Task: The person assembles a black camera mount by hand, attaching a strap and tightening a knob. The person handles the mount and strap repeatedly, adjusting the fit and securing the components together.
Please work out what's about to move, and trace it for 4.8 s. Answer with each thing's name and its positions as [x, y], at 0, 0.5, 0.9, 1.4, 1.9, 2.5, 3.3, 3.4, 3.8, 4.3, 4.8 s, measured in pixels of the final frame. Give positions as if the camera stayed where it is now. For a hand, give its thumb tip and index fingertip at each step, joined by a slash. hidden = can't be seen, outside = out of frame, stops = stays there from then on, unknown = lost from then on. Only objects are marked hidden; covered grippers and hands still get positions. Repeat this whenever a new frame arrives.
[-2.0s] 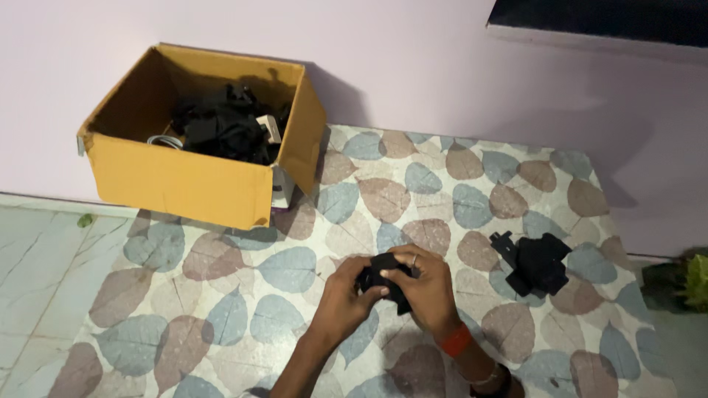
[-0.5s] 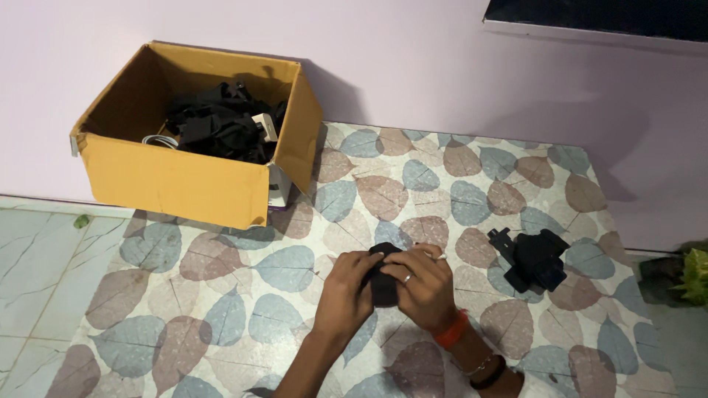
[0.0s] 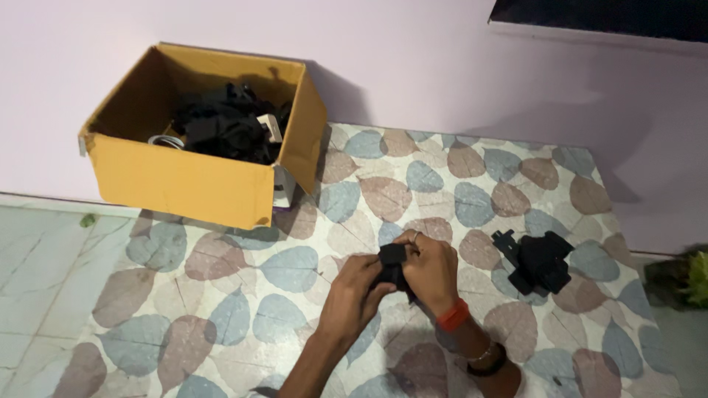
black camera mount with strap: [393, 266] [398, 267] [386, 264] [388, 266] [383, 261] [375, 260] [386, 265] [384, 267] [397, 274] [397, 276] [407, 269]
left hand: [393, 289]/[381, 264] [388, 287]/[385, 265] [364, 262]/[366, 242] [376, 271]/[378, 249] [377, 278]/[375, 251] [372, 279]/[370, 254] [383, 288]/[378, 261] [381, 290]/[375, 256] [381, 297]/[388, 265] [379, 292]/[385, 261] [391, 287]/[389, 270]
right hand: [410, 247]/[396, 241] [401, 265]/[398, 258] [402, 279]/[393, 265] [403, 280]/[391, 268] [405, 254]/[403, 253] [387, 260]/[391, 253] [386, 242]/[395, 247] [385, 247]/[393, 251] [395, 258]/[405, 260] [395, 278]/[406, 282] [394, 285]/[404, 285]

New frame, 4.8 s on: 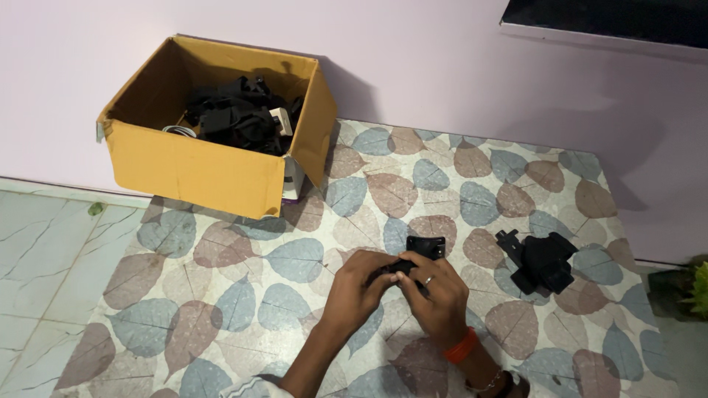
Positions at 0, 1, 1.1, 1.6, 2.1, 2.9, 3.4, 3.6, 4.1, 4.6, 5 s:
black camera mount with strap: [412, 260] [413, 241] [411, 231] [357, 132] [331, 54] [308, 57] [297, 64] [294, 66] [312, 83] [362, 94] [362, 94]
black camera mount with strap: [541, 262] [541, 262] [541, 262] [541, 262] [541, 262] [541, 262] [541, 262] [541, 262] [541, 262] [541, 262] [579, 222]
left hand: [395, 277]/[393, 260] [385, 257]/[382, 251] [381, 250]/[377, 246] [339, 173]/[333, 166] [323, 106]/[316, 98] [312, 98]/[315, 87] [295, 86]/[301, 63] [293, 76]/[293, 60] [321, 109]/[319, 96] [446, 195]/[450, 176] [531, 248]/[541, 231]
right hand: [398, 275]/[408, 275] [393, 266]/[409, 213] [390, 260]/[404, 213] [345, 180]/[364, 126] [333, 115]/[336, 48] [325, 91]/[318, 47] [315, 88]/[311, 42] [307, 77]/[309, 52] [328, 97]/[318, 75] [446, 186]/[437, 161] [535, 238]/[534, 212]

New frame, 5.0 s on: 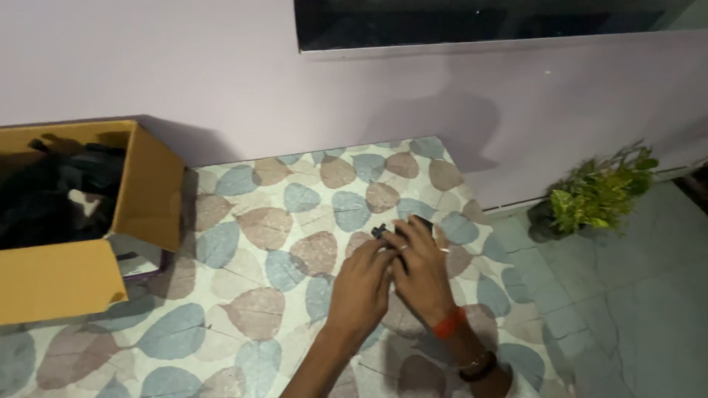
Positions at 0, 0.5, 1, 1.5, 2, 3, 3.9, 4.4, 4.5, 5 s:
black camera mount with strap: [405, 237] [369, 261] [284, 288] [284, 294] [296, 297] [292, 301] [299, 304] [296, 328] [298, 331] [306, 363]
left hand: [389, 270]/[393, 251] [354, 279]/[354, 260] [250, 287]/[252, 275] [260, 297]/[256, 285] [286, 314]/[274, 285] [265, 293]/[285, 300] [266, 292]/[265, 272] [254, 293]/[280, 316] [259, 289]/[288, 316] [306, 315]/[303, 289]
right hand: [397, 257]/[387, 233] [363, 285]/[374, 243] [284, 320]/[294, 271] [291, 310]/[290, 284] [314, 303]/[312, 281] [297, 308]/[304, 272] [304, 312]/[306, 273] [353, 262]/[340, 253] [349, 260]/[338, 253] [316, 289]/[301, 263]

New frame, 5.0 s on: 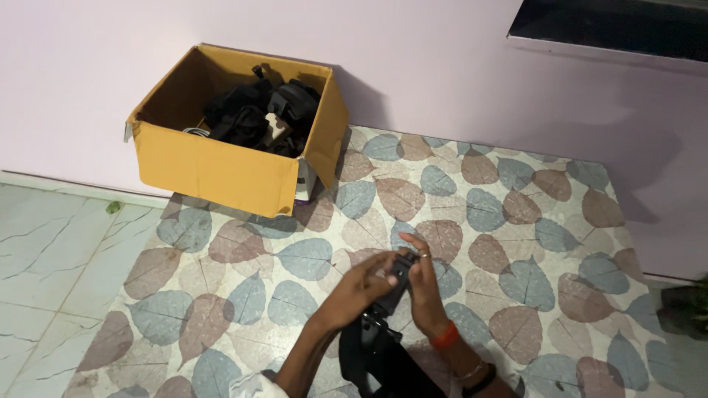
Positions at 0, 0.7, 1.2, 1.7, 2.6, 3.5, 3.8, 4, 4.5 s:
black camera mount with strap: [378, 326] [366, 295] [380, 293] [375, 296] stops
left hand: [393, 284]/[392, 258] [352, 243]/[342, 222] [374, 264]/[356, 224] [364, 257]/[349, 223] [365, 261]/[352, 226] stops
right hand: [416, 264]/[403, 233] [382, 283]/[382, 271] [399, 261]/[392, 268] [393, 281]/[397, 256] [403, 273]/[402, 255] [398, 277]/[401, 255] [396, 276]/[400, 258] [393, 285]/[401, 259] [393, 282]/[393, 273]

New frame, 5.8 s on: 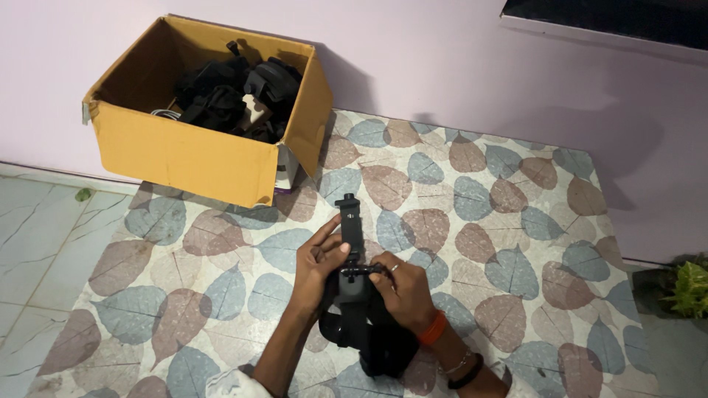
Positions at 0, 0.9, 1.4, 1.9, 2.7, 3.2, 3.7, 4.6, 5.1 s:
black camera mount with strap: [355, 290] [358, 292] [358, 292] [359, 297] [357, 292] [353, 302] [346, 282] [340, 267] [340, 267]
left hand: [348, 250]/[341, 216] [353, 253]/[347, 218] [352, 251]/[347, 217] [356, 252]/[361, 228] [362, 264]/[354, 223] [365, 280]/[370, 247] [351, 269]/[365, 239] [347, 260]/[358, 229] [344, 262]/[357, 232]
right hand: [374, 271]/[376, 269] [374, 278]/[380, 273] [373, 273]/[380, 271] [374, 285]/[385, 283] [400, 258]/[384, 247] [396, 254]/[403, 226] [394, 250]/[392, 230] [392, 257]/[397, 237] [406, 239]/[401, 230]

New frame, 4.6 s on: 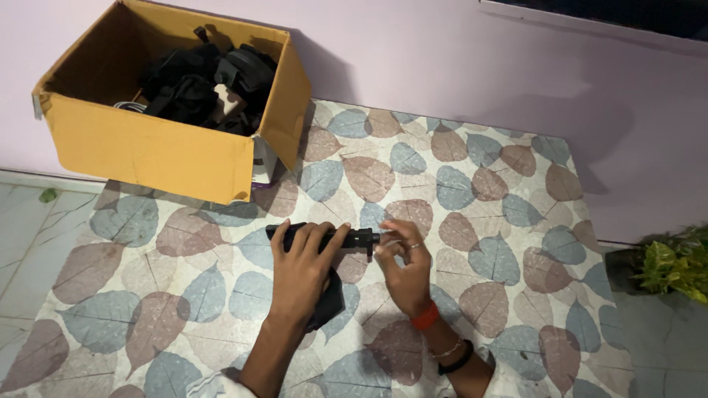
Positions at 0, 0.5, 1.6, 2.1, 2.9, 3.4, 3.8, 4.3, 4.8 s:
left hand: [335, 255]/[345, 223] [331, 257]/[344, 226] [330, 261]/[348, 229] [341, 262]/[354, 236] [337, 260]/[353, 230] [331, 265]/[349, 225] [344, 255]/[347, 226] [347, 260]/[348, 231] [347, 259]/[347, 233]
right hand: [380, 250]/[385, 230] [394, 231]/[389, 222] [375, 250]/[385, 230] [383, 238]/[381, 236] [381, 237]/[370, 238] [379, 243]/[375, 232] [375, 245]/[373, 235] stops

